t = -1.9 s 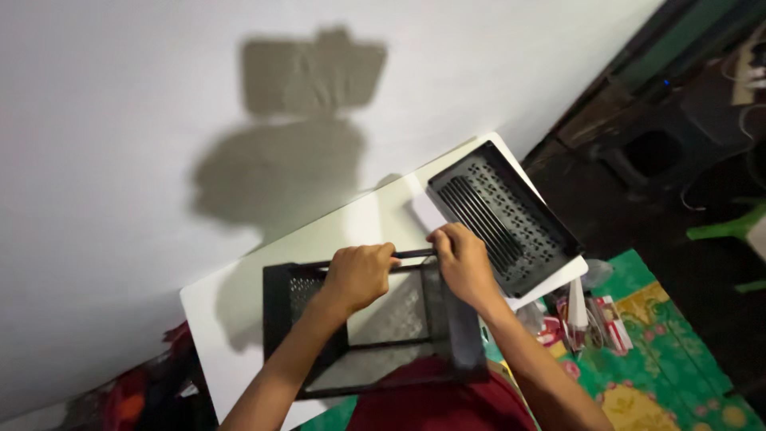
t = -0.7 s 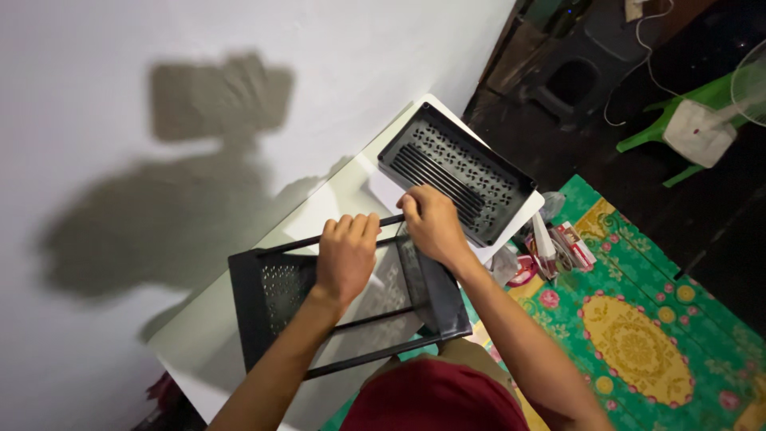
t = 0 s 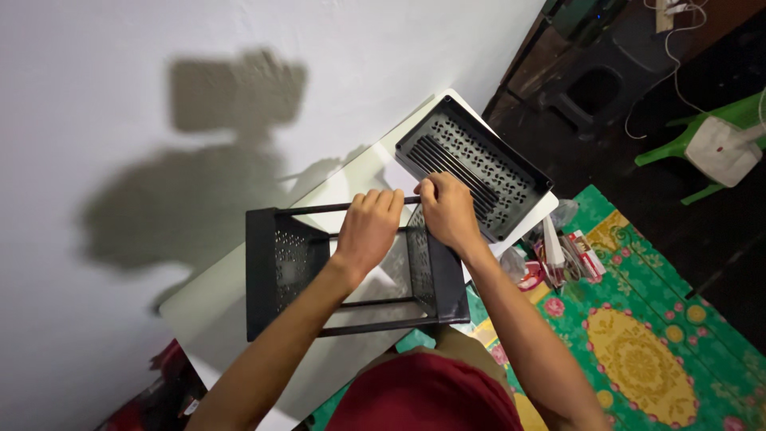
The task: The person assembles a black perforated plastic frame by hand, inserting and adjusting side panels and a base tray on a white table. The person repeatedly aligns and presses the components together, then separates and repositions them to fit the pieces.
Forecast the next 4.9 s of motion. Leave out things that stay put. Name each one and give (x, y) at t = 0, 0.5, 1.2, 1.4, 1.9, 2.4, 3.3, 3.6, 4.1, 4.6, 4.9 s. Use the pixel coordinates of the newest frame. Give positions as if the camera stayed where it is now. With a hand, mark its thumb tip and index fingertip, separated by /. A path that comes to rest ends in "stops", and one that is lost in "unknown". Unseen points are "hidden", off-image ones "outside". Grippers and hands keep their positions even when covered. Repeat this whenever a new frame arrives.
black plastic two-tier rack frame: (356, 268) (357, 270) (370, 270) (362, 270) (374, 259) (381, 265) (392, 289) stops
left hand: (391, 210)/(395, 202) (413, 201)/(408, 208) (333, 281)/(299, 257) (303, 306)/(254, 301) (327, 316)/(286, 294) (320, 277)/(299, 245) (324, 239)/(319, 238) (321, 239)/(320, 237) (329, 238)/(325, 238) (325, 237)/(327, 236) (319, 241)/(325, 240)
right hand: (427, 179)/(421, 187) (424, 180)/(421, 192) (428, 176)/(433, 177) (410, 229)/(407, 219) (352, 343)/(367, 330) (355, 355)/(370, 337) (357, 373)/(376, 351) (356, 367)/(378, 355) (347, 375)/(352, 343) (335, 372)/(345, 349) (332, 369)/(348, 351)

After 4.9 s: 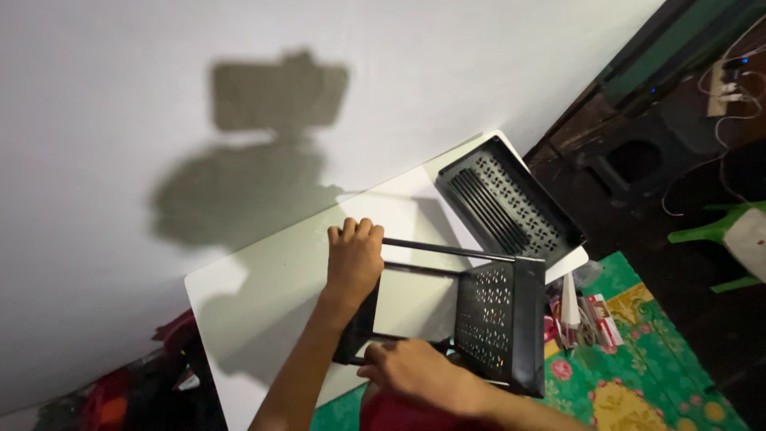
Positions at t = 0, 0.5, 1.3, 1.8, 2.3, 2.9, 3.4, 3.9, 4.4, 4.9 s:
left hand: (370, 243)/(375, 244) (375, 243)/(379, 245) (386, 247)/(387, 245) (385, 247)/(388, 242) (384, 246)/(387, 243) (382, 248)/(385, 246) (383, 245)/(386, 243) (383, 244)/(386, 242) (379, 244)/(382, 243) (371, 257)/(370, 235)
right hand: (363, 374)/(378, 359) (355, 380)/(371, 370) (364, 376)/(371, 379) (349, 383)/(365, 375) (348, 378)/(353, 366) (359, 379)/(366, 362) (342, 377)/(362, 365) (353, 373)/(370, 361) (357, 376)/(369, 359) (455, 385)/(453, 332)

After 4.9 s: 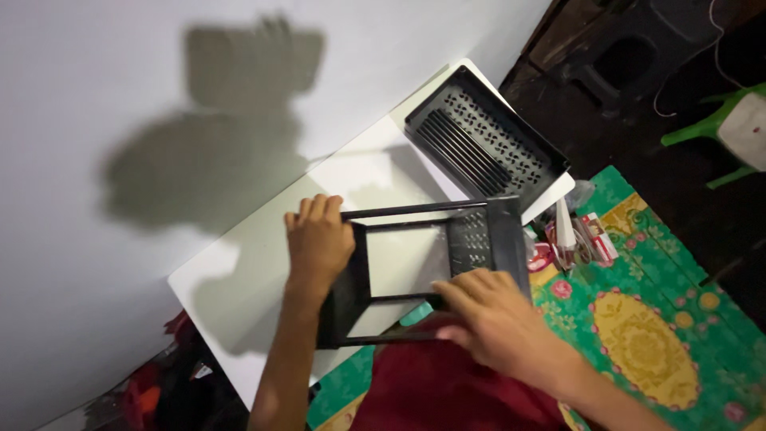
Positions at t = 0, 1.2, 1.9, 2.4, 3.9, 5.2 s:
black plastic two-tier rack frame: (416, 269) (379, 213) (384, 230) (381, 234) (386, 235) (385, 242)
left hand: (347, 223)/(341, 201) (320, 306)/(314, 301) (355, 289)/(319, 291) (370, 305)/(331, 289) (353, 308)/(330, 280) (348, 311)/(328, 283)
right hand: (444, 338)/(436, 287) (456, 212)/(482, 157) (449, 231)/(464, 206) (429, 261)/(427, 228) (380, 332)/(383, 323) (364, 346)/(382, 342)

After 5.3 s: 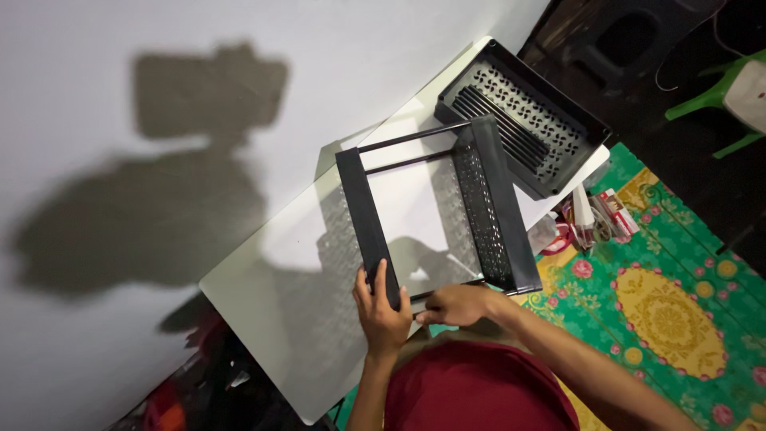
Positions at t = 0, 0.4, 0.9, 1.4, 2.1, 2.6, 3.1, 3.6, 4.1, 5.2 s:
black plastic two-tier rack frame: (434, 215) (436, 223) (434, 229) (431, 230) (408, 225) (401, 228) (411, 223) (408, 222) (402, 223) (407, 227)
left hand: (403, 290)/(382, 262) (401, 291)/(379, 264) (399, 293)/(377, 266) (394, 294)/(374, 273) (398, 306)/(369, 286) (402, 308)/(369, 290) (406, 307)/(374, 289) (404, 302)/(376, 287) (401, 293)/(369, 282) (389, 282)/(347, 272)
right hand: (417, 320)/(434, 321) (419, 325)/(437, 317) (424, 330)/(439, 320) (435, 329)/(448, 316) (466, 298)/(466, 292) (450, 322)/(459, 305) (450, 313)/(456, 299) (449, 302)/(452, 291) (444, 303)/(440, 289) (414, 326)/(417, 317)

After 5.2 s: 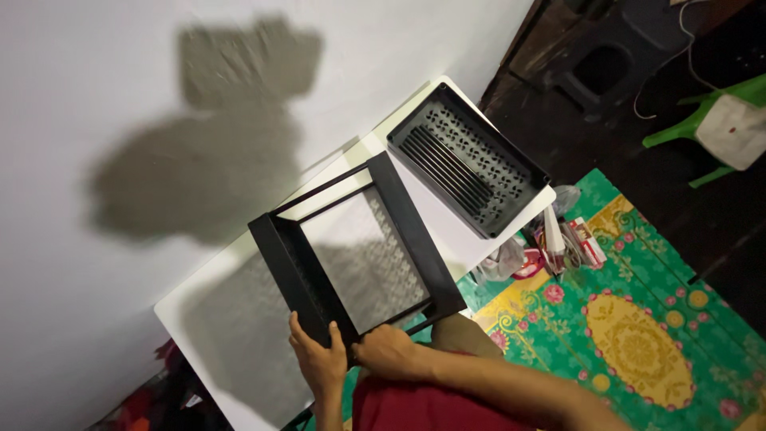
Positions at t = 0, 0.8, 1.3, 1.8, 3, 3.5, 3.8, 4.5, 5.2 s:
right hand: (360, 365)/(365, 354) (361, 371)/(363, 364) (357, 364)/(359, 350) (353, 351)/(363, 344) (356, 365)/(359, 359) (361, 357)/(365, 352) (358, 356)/(363, 351) (355, 357)/(358, 355) (349, 369)/(359, 366)

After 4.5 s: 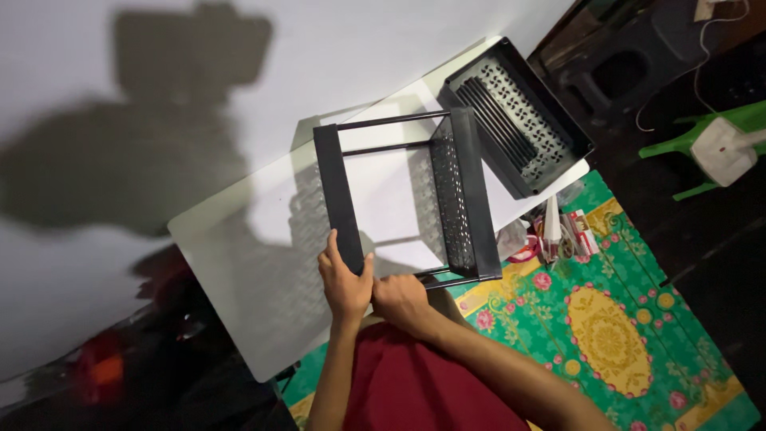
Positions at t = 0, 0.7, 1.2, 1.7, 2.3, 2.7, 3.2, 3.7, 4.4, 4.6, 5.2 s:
right hand: (379, 294)/(383, 293) (374, 303)/(382, 303) (376, 297)/(376, 290) (375, 313)/(376, 313) (376, 315)/(382, 310) (384, 311)/(380, 303) (381, 310)/(399, 300) (388, 311)/(379, 302) (383, 311)/(393, 300) (380, 310)/(391, 298) (384, 307)/(392, 311)

